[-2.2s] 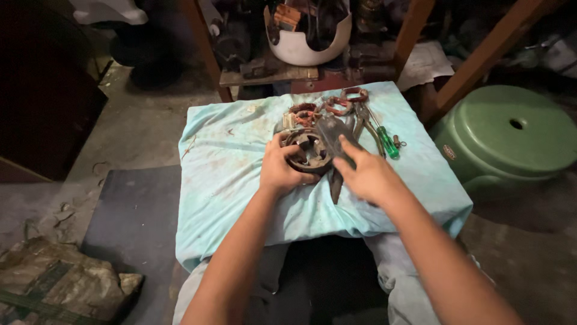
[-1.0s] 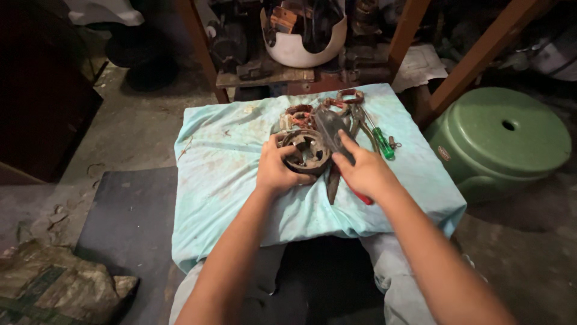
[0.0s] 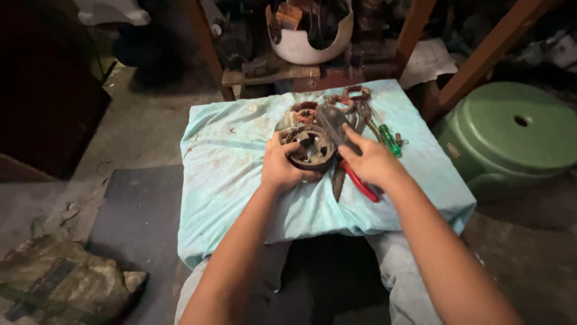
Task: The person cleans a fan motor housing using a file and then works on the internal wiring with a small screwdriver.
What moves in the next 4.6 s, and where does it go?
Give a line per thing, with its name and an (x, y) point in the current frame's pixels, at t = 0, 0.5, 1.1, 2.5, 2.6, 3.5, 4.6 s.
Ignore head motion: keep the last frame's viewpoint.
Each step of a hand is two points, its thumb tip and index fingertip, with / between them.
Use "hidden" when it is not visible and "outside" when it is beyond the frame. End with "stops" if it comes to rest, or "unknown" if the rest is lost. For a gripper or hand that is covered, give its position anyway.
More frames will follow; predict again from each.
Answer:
dark gray wire brush: (343, 135) (343, 138) (343, 134) (340, 146) (339, 148) (341, 133) (324, 176)
left hand: (316, 179)/(303, 156) (317, 177)/(304, 156) (315, 176)/(304, 155) (319, 174)/(304, 150) (319, 175)/(304, 149) (319, 176)/(305, 150) (311, 157)/(303, 142)
right hand: (337, 148)/(342, 119) (343, 155)/(348, 130) (341, 150)/(348, 123) (334, 174)/(338, 140) (334, 177)/(336, 142) (335, 155)/(339, 122) (329, 209)/(325, 173)

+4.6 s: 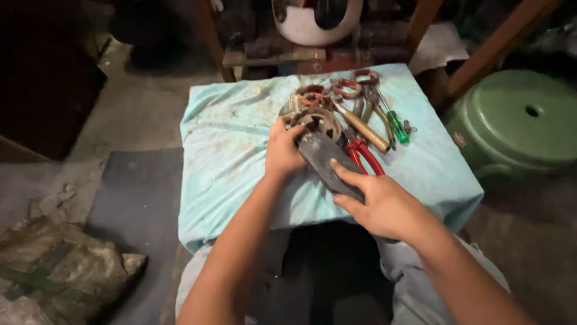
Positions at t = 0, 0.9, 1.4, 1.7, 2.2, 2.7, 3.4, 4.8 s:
round metal fan motor housing: (316, 132) (313, 134) (315, 135) (312, 134) (310, 134) (317, 139) (322, 133) (306, 141)
dark gray wire brush: (332, 166) (373, 140) (337, 151) (334, 132) (323, 138) (405, 124) (391, 125) (375, 116)
left hand: (317, 146)/(308, 130) (323, 165)/(308, 136) (320, 157)/(290, 106) (321, 163)/(288, 111) (323, 160)/(288, 108) (328, 170)/(321, 150) (311, 107)/(302, 112) (315, 172)/(289, 117)
right hand: (335, 200)/(332, 163) (395, 140)/(391, 167) (339, 181)/(335, 148) (346, 150)/(344, 121) (326, 155)/(332, 126) (415, 123)/(412, 115) (404, 122)/(393, 117) (373, 140)/(385, 109)

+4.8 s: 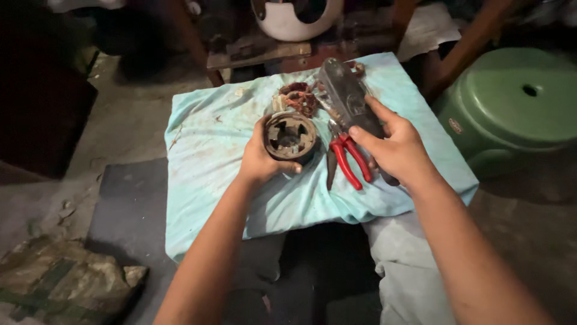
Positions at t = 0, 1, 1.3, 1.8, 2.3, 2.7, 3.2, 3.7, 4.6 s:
dark gray wire brush: (354, 110) (362, 121) stops
small hammer with wooden handle: (339, 122) (339, 122) (335, 119) (332, 115) (336, 149) (329, 148) (334, 125) (349, 121) (326, 124)
right hand: (354, 134)/(366, 101) (343, 158)/(354, 134) (346, 137)/(349, 129) (346, 114)/(345, 139) (351, 173)/(353, 144) (347, 169)/(345, 147) (354, 154)/(352, 121) (360, 156)/(366, 122) (343, 142)/(345, 122)

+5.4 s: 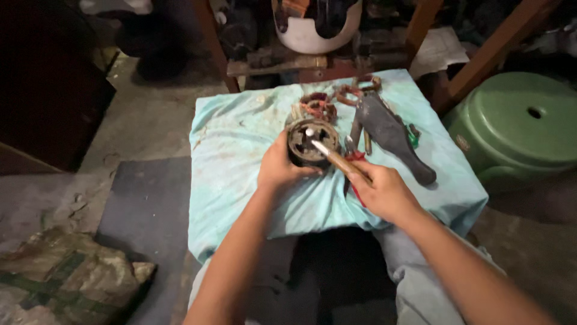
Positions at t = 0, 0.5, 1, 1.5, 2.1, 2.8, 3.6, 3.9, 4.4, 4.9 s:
small hammer with wooden handle: (337, 160) (354, 145) (363, 128) (336, 124) (340, 132) (334, 157) (326, 169) (375, 135) (330, 173) (433, 118)
right hand: (349, 174)/(349, 163) (367, 163)/(367, 152) (375, 154)/(374, 137) (352, 152)/(352, 155) (343, 154)/(351, 161) (339, 178)/(338, 189) (340, 178)/(340, 178) (383, 168)/(363, 165) (344, 190)/(341, 198) (442, 140)/(440, 141)

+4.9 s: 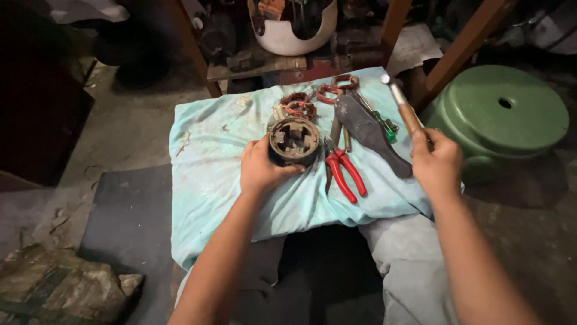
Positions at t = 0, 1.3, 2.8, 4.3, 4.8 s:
dark gray wire brush: (367, 132) (305, 139) (315, 139) (309, 128) (312, 148)
small hammer with wooden handle: (408, 113) (392, 129) stops
left hand: (301, 171)/(278, 139) (299, 172)/(273, 139) (303, 164)/(275, 126) (305, 158)/(272, 119) (304, 164)/(279, 125)
right hand: (418, 134)/(416, 135) (317, 158)/(324, 126) (321, 161)/(322, 134) (320, 151)/(322, 126) (327, 182)/(326, 150)

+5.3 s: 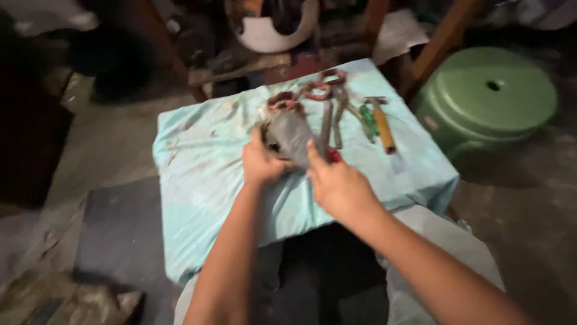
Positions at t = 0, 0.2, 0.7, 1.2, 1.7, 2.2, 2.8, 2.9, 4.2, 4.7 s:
dark gray wire brush: (299, 144) (301, 138) (308, 147) (349, 135) (329, 147) (295, 134) (291, 140) (292, 137) (292, 140) (296, 145)
left hand: (298, 164)/(265, 125) (298, 165)/(268, 128) (298, 166)/(274, 130) (302, 167)/(273, 126) (296, 175)/(275, 126) (295, 170)/(272, 129) (297, 172)/(276, 135) (300, 170)/(276, 133) (298, 167)/(271, 127) (301, 167)/(274, 132)
right hand: (311, 175)/(313, 145) (313, 162)/(314, 133) (326, 177)/(327, 146) (373, 155)/(366, 134) (341, 172)/(340, 147) (298, 152)/(299, 128) (302, 169)/(302, 137) (304, 165)/(305, 134) (301, 162)/(300, 139) (313, 169)/(311, 143)

